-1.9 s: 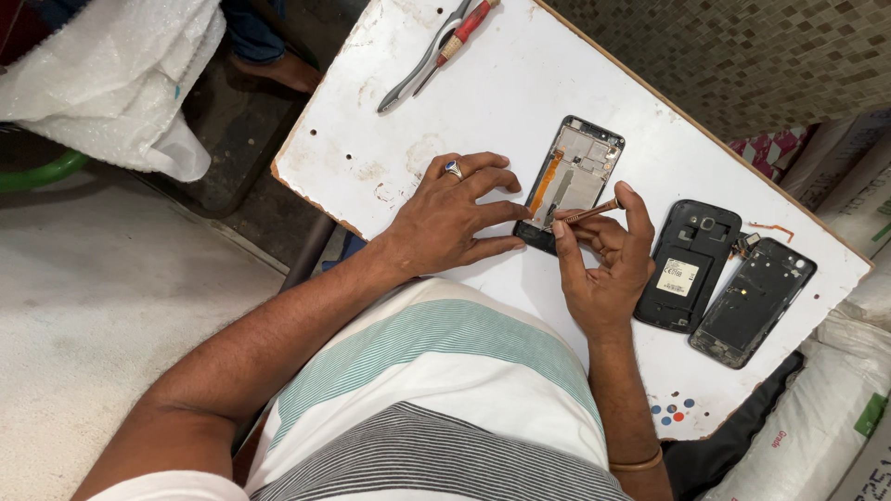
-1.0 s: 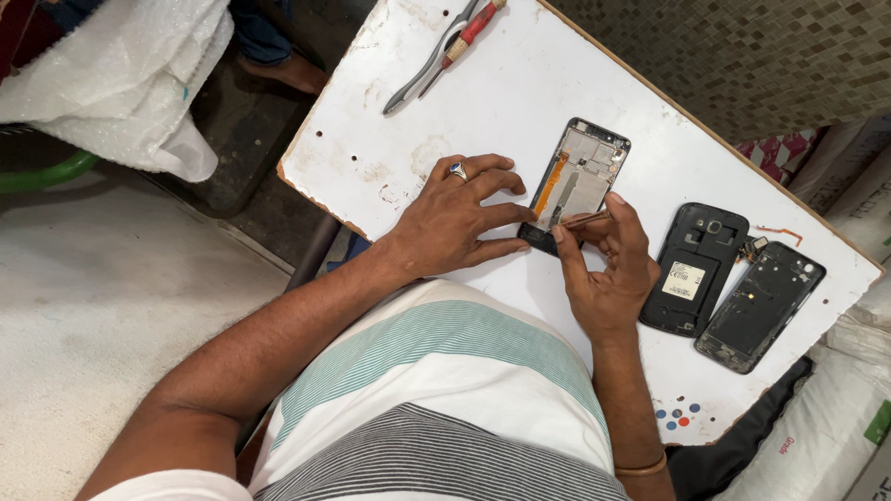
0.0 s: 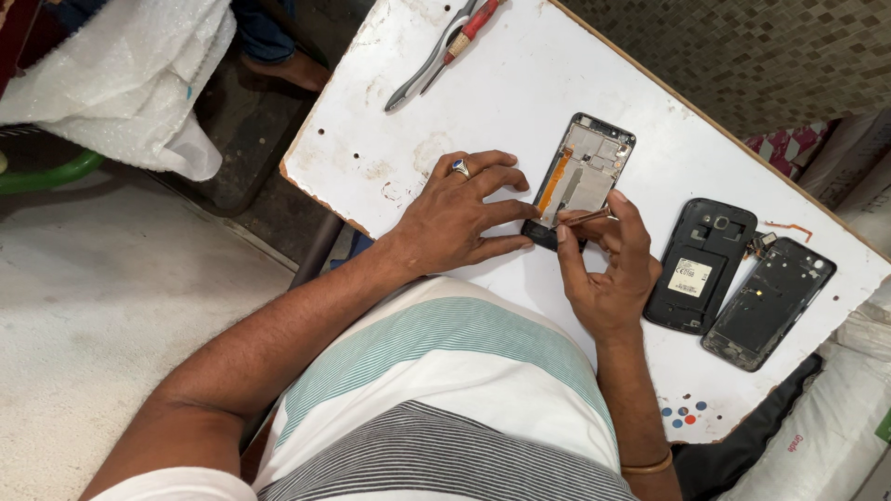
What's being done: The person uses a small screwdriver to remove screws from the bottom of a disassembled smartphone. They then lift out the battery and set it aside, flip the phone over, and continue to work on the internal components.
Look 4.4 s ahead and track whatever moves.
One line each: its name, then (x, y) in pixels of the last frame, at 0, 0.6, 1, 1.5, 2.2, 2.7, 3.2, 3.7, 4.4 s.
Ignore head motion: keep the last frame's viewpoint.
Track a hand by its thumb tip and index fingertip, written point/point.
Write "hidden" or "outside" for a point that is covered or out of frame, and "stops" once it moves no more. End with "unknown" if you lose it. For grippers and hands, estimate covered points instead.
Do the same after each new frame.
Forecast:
copper precision screwdriver: (589, 217) (612, 211) (650, 215) (724, 225) (744, 232) (711, 218) (581, 215) (557, 220) (539, 226)
left hand: (526, 252)/(524, 221) (525, 250)/(525, 219) (527, 245)/(532, 223) (541, 237)/(543, 230) (599, 247)/(602, 231) (521, 244)/(528, 206) (512, 248)/(512, 208) (510, 249)/(512, 213) (500, 256)/(514, 226)
right hand: (561, 229)/(614, 192) (581, 222)/(650, 189) (615, 217)/(714, 206) (688, 223)/(802, 234) (712, 228)/(824, 245) (676, 223)/(780, 216) (560, 226)/(613, 189) (538, 229)/(580, 193) (518, 233)/(557, 205)

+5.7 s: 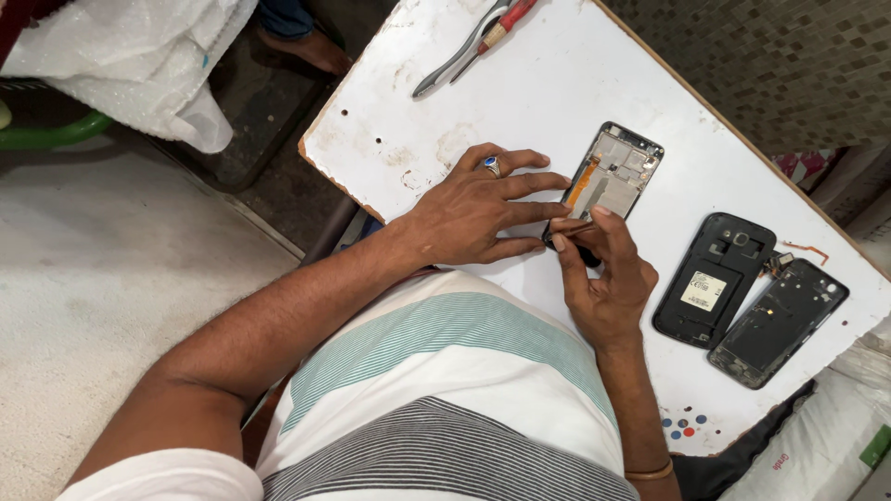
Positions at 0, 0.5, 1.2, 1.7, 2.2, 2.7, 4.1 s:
copper precision screwdriver: (576, 230) (576, 240) (566, 266) (556, 263) (555, 261) (562, 260) (563, 263)
opened smartphone with orange ribbon cable: (604, 192) (597, 201) (596, 231) (597, 228) stops
left hand: (538, 255)/(559, 217) (539, 262)/(555, 226) (546, 290)/(561, 255) stops
right hand: (559, 240)/(597, 204) (551, 248)/(593, 218) (544, 276)/(579, 242) stops

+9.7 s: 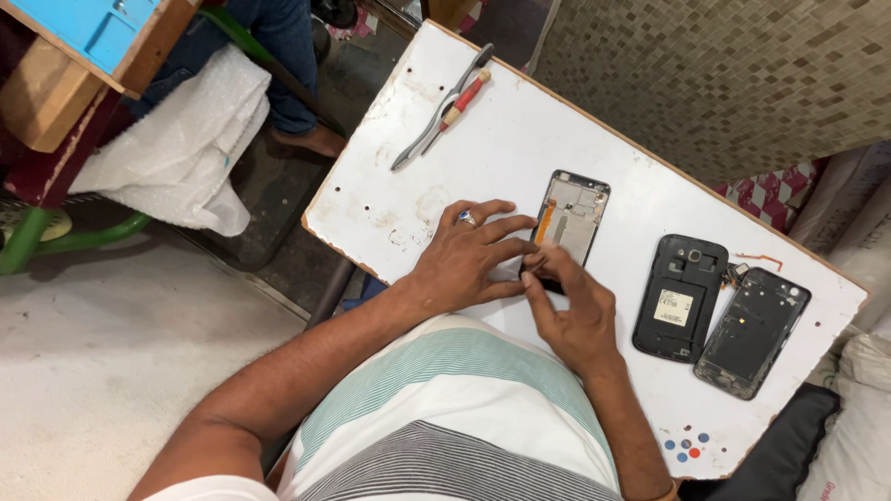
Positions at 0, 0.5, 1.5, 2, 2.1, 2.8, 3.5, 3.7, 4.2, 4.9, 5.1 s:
copper precision screwdriver: (536, 263) (560, 251) (539, 259) (536, 258) (535, 259) (541, 254) (532, 260) (536, 256) (535, 255) (626, 245) (658, 259)
left hand: (525, 293)/(529, 254) (524, 293)/(529, 249) (520, 290)/(527, 249) (522, 290)/(528, 248) (521, 289)/(528, 248) (522, 289)/(526, 247) (522, 289)/(528, 244) (523, 289)/(528, 237) (521, 288)/(527, 235) (522, 292)/(526, 247) (523, 289)/(527, 249)
right hand: (527, 279)/(550, 240) (543, 267)/(579, 223) (520, 270)/(552, 239) (519, 271)/(546, 239) (518, 269)/(548, 239) (521, 267)/(553, 228) (520, 270)/(543, 233) (521, 270)/(549, 233) (518, 269)/(547, 232) (595, 252)/(666, 229) (636, 263)/(716, 246)

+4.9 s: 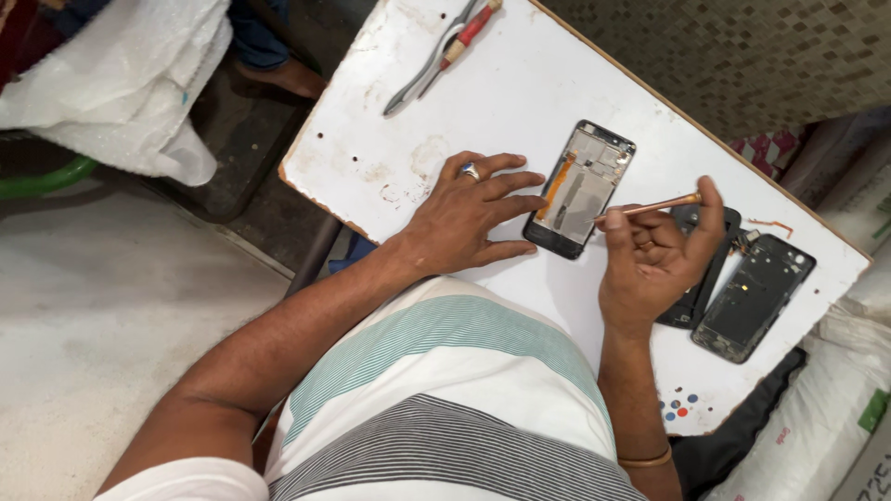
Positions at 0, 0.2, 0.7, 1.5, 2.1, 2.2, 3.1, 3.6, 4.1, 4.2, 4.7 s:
copper precision screwdriver: (650, 207) (683, 223) (689, 238) (661, 235) (685, 248) (682, 248) (674, 249) (658, 246) (638, 244) stops
opened smartphone with orange ribbon cable: (581, 189) (582, 191) (583, 188) (580, 186) (582, 189) (582, 188) (579, 182) (571, 177) stops
left hand: (532, 256)/(537, 207) (532, 252)/(538, 209) (534, 250)/(537, 210) (532, 258)/(536, 211) (534, 252)/(535, 217) (533, 250)/(534, 219) (533, 246)/(528, 224) stops
right hand: (615, 215)/(697, 191) (658, 227)/(748, 212) (660, 237)/(744, 227) (638, 233)/(727, 224) (660, 242)/(752, 237) (660, 244)/(750, 240) (664, 249)/(735, 240) (649, 248)/(718, 236) (623, 244)/(678, 233) (621, 244)/(674, 231) (618, 244)/(667, 228)

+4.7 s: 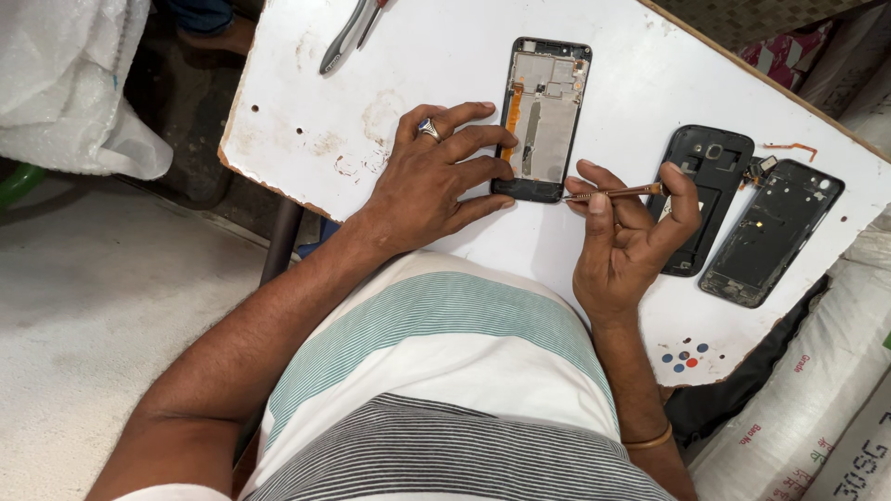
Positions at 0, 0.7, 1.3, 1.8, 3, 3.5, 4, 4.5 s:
copper precision screwdriver: (617, 193) (604, 191) stops
right hand: (602, 197)/(657, 174) (574, 194)/(634, 167) (572, 195)/(625, 163) (577, 195)/(630, 163) (575, 195)/(635, 164) (578, 196)/(642, 165) stops

